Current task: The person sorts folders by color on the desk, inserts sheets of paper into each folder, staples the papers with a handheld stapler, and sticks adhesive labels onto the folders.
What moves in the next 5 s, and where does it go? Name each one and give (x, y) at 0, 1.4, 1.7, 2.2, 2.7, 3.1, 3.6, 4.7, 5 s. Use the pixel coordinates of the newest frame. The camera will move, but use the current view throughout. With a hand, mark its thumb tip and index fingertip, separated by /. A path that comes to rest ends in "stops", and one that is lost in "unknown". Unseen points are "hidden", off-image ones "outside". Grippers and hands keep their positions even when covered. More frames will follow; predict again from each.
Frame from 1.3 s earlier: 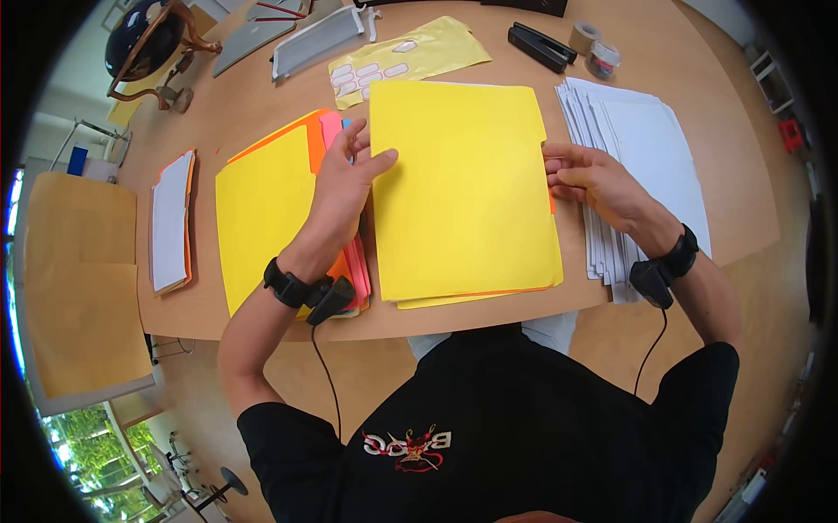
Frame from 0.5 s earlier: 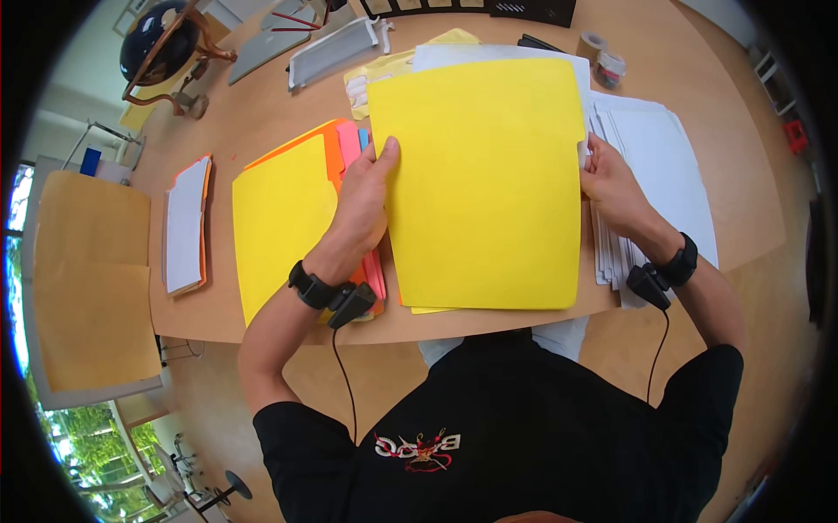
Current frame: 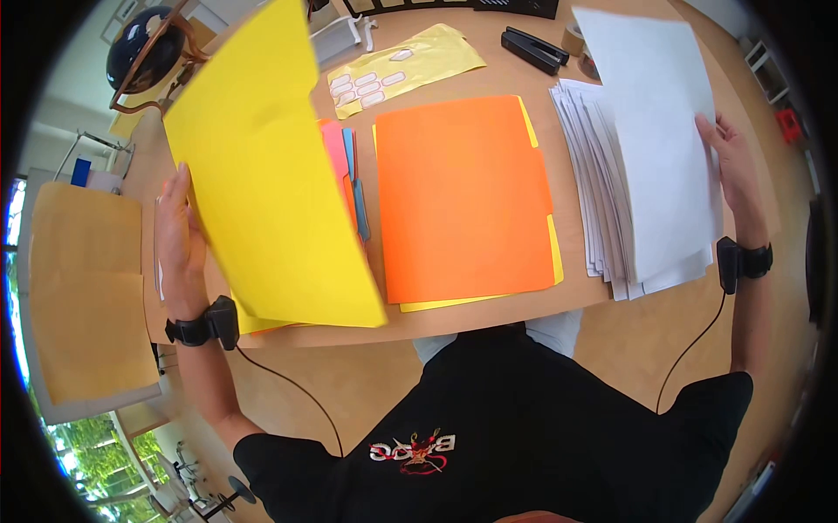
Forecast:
yellow file folder: (262, 177) (279, 210) (279, 210) (279, 210) hidden hidden hidden hidden hidden
white paper sheet: (657, 141) (657, 170) (657, 170) hidden hidden hidden hidden hidden hidden
orange file folder: (465, 199) (463, 180) (480, 188) (315, 161) (275, 226) stops
white paper sheet: hidden hidden hidden (652, 133) (639, 181) stops
yellow file folder: (554, 251) (554, 251) (554, 251) (554, 251) (554, 251) (554, 251) (459, 147) (448, 158) (441, 135)
white paper sheet: hidden hidden hidden hidden hidden hidden hidden (538, 134) (569, 115)
left hand: (185, 168)/(201, 155) (389, 156)/(397, 147) (399, 152)/(409, 144) (214, 168)/(231, 154) (234, 201)/(221, 191) (376, 149)/(383, 154) (370, 114)/(386, 104) (363, 118)/(390, 118) (344, 110)/(373, 103)
right hand: (698, 117)/(689, 111) (549, 166)/(536, 154) (541, 169)/(540, 144) (686, 117)/(675, 107) (670, 135)/(681, 117) (536, 142)/(541, 138) (533, 106)/(518, 97) (528, 131)/(517, 129) (583, 87)/(570, 91)

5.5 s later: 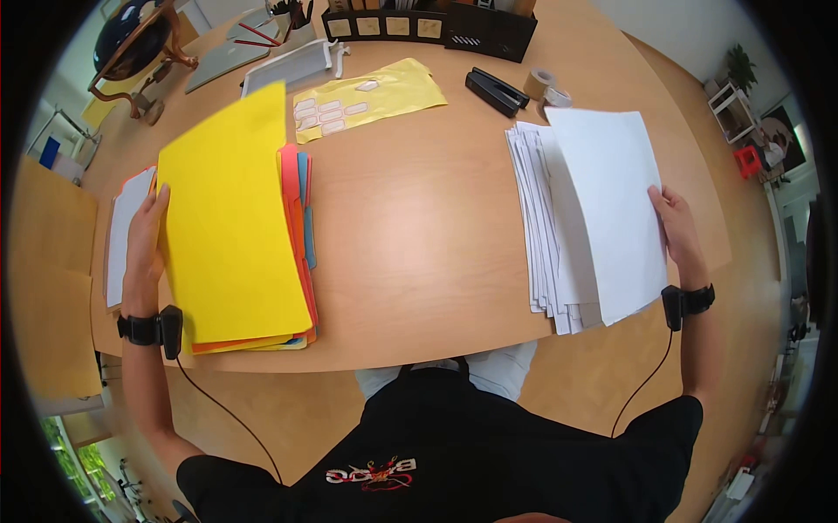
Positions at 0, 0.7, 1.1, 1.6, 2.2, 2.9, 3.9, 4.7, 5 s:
orange file folder: (224, 244) (224, 244) (224, 244) (224, 244) (224, 244) (224, 244) (330, 296) (469, 189) (454, 181)
yellow file folder: (229, 225) (238, 237) (238, 237) (238, 237) (238, 237) (238, 237) (253, 254) (369, 116) (360, 115)
white paper sheet: (615, 209) (595, 221) (588, 219) (589, 207) (589, 201) (578, 200) stops
stack of colored folders: (268, 248) (268, 248) (268, 248) (268, 248) (268, 248) (268, 248) (262, 256) (368, 118) (360, 115)
stack of white paper: (576, 229) (576, 229) (589, 228) (586, 209) (584, 210) (574, 212) stops
left hand: (166, 183)/(178, 180) (468, 179)/(461, 174) (567, 191)/(549, 185) (533, 132)/(522, 108) (545, 140)/(533, 123) (176, 126)/(191, 112) (204, 216)/(208, 231) (268, 94)/(260, 85) (160, 19)/(180, 15)
right hand: (652, 187)/(642, 189) (620, 214)/(623, 212) (615, 214)/(618, 204) (566, 331)/(530, 289) (559, 311)/(539, 270) (400, 227)/(405, 201) (297, 259)/(311, 242) (436, 142)/(437, 114) (419, 147)/(423, 118)

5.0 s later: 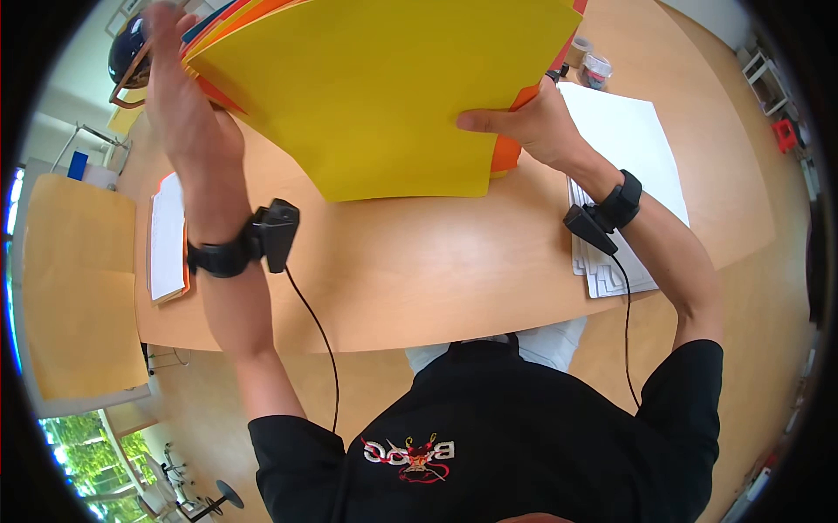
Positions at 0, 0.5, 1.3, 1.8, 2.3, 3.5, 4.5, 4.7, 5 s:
orange file folder: (508, 150) (511, 130) (537, 159) (387, 272) stops
yellow file folder: (399, 89) (385, 94) (453, 203) (448, 197) (435, 193) (451, 194) (467, 182) stops
stack of colored folders: (399, 89) (385, 94) (457, 202) (450, 198) stops
left hand: (170, 20)/(192, 14) (210, 50)/(226, 33) (384, 164)/(383, 173) (374, 148)/(359, 144) (355, 134)/(352, 131) (357, 135)/(352, 116) (369, 135)/(357, 120) stops
right hand: (464, 118)/(464, 89) (464, 73)/(466, 63) (498, 185)/(509, 164) (527, 187)/(551, 174) (527, 178)/(532, 170) (541, 159)/(529, 147) (548, 134)/(520, 151) stops

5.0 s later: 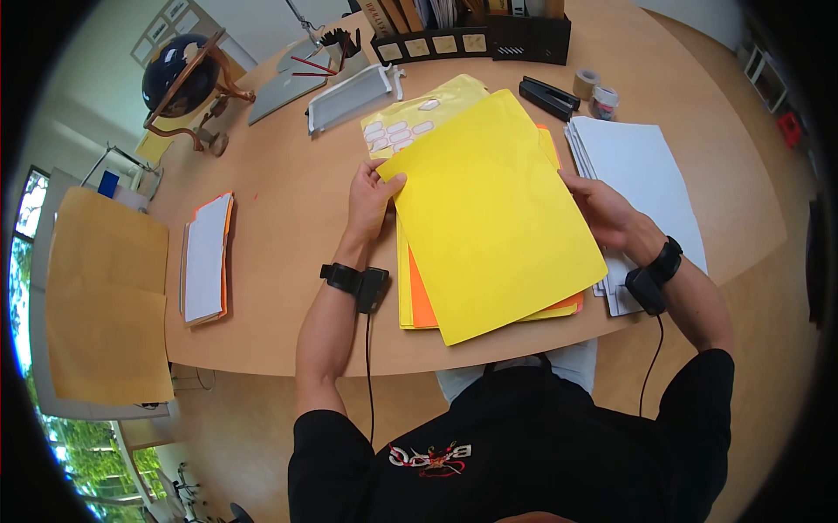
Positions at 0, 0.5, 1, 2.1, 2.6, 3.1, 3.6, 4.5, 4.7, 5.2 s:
yellow file folder: (491, 216) (489, 221) (494, 229) (462, 250) (461, 246) (454, 247) (403, 256) stops
white paper sheet: (642, 194) (642, 194) (642, 194) (642, 194) (642, 202) (614, 175) (484, 236) (489, 242) stops
black stapler: (549, 98) (549, 98) (549, 98) (549, 98) (549, 98) (549, 98) (549, 98) (542, 95) (538, 94) (401, 114)
left hand: (403, 175)/(391, 162) (402, 175)/(389, 162) (403, 167)/(406, 159) (319, 222)/(324, 208) (315, 321)/(319, 306) (322, 288)/(326, 272) (324, 268)/(328, 252) (345, 225)/(351, 211) (343, 212)/(348, 198) (348, 186)/(354, 176)
right hand: (560, 170)/(536, 187) (556, 178)/(537, 196) (542, 209)/(539, 210) (628, 164)/(638, 150) (673, 176)/(685, 180) (679, 110)/(679, 113) (537, 178)/(542, 179) (548, 103)/(561, 90) (536, 107)/(553, 93) (395, 122)/(406, 118)

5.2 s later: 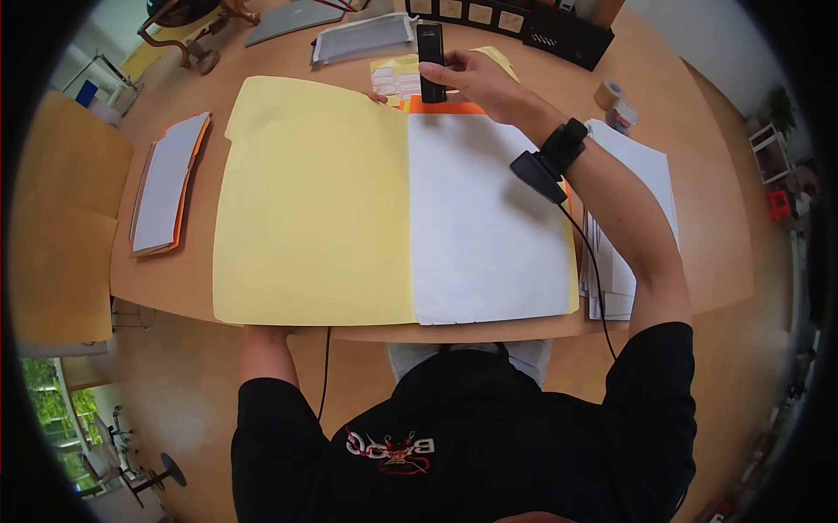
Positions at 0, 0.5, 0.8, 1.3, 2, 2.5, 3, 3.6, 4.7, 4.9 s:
yellow file folder: (395, 216) (395, 217) (390, 216) (498, 195) (484, 206) (481, 208) (462, 201) (291, 202) (302, 191) (302, 191)
black stapler: (431, 63) (554, 85) (560, 93) (568, 93) stops
left hand: (352, 123)/(360, 114) (365, 109)/(373, 102) (376, 92)/(381, 87) (405, 111)/(393, 108) (416, 121)/(410, 111) (412, 117)/(408, 113) (396, 111)/(398, 102) (247, 136)/(242, 135) (426, 150)/(404, 142) (423, 144)/(411, 148)
right hand: (424, 68)/(431, 70) (547, 92)/(567, 84) (554, 103)/(574, 93) (516, 131)/(510, 102) (470, 80)/(463, 68) (423, 99)/(429, 84) (494, 78)/(494, 70) (527, 151)/(536, 114) (584, 125)/(590, 105) (609, 177)/(623, 144)

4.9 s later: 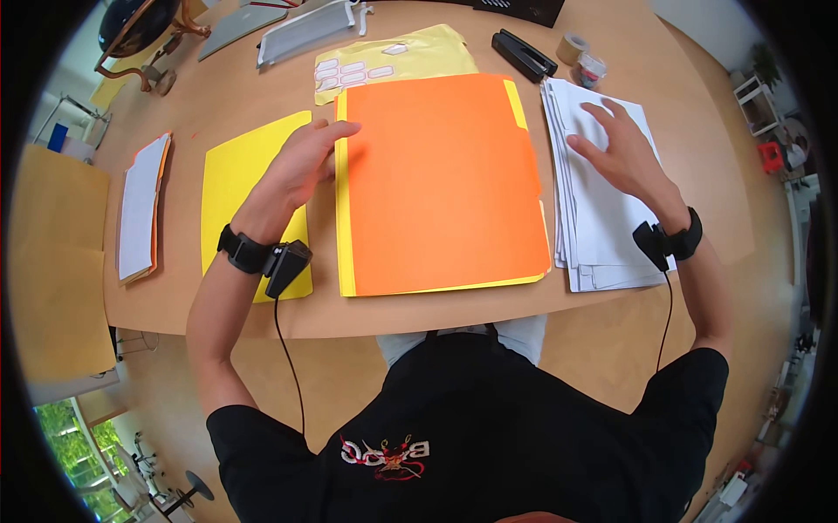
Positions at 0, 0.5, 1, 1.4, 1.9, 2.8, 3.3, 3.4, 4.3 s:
stack of white paper: (609, 187) (608, 186) (597, 182) (599, 174) stops
left hand: (360, 128)/(352, 135) (360, 136)/(352, 131) (373, 144)/(355, 131) (373, 141)/(353, 130) (352, 118)/(342, 102) (353, 113)/(349, 96) (354, 118)/(349, 101) (353, 115)/(349, 97) (351, 106)/(345, 94)
right hand: (579, 134)/(592, 96) (630, 160)/(642, 161) (618, 147)/(626, 141) (618, 141)/(633, 132) (533, 114)/(532, 101) (514, 119)/(520, 117) (515, 112)/(513, 113) (515, 114)/(511, 112) (510, 148)/(507, 127)

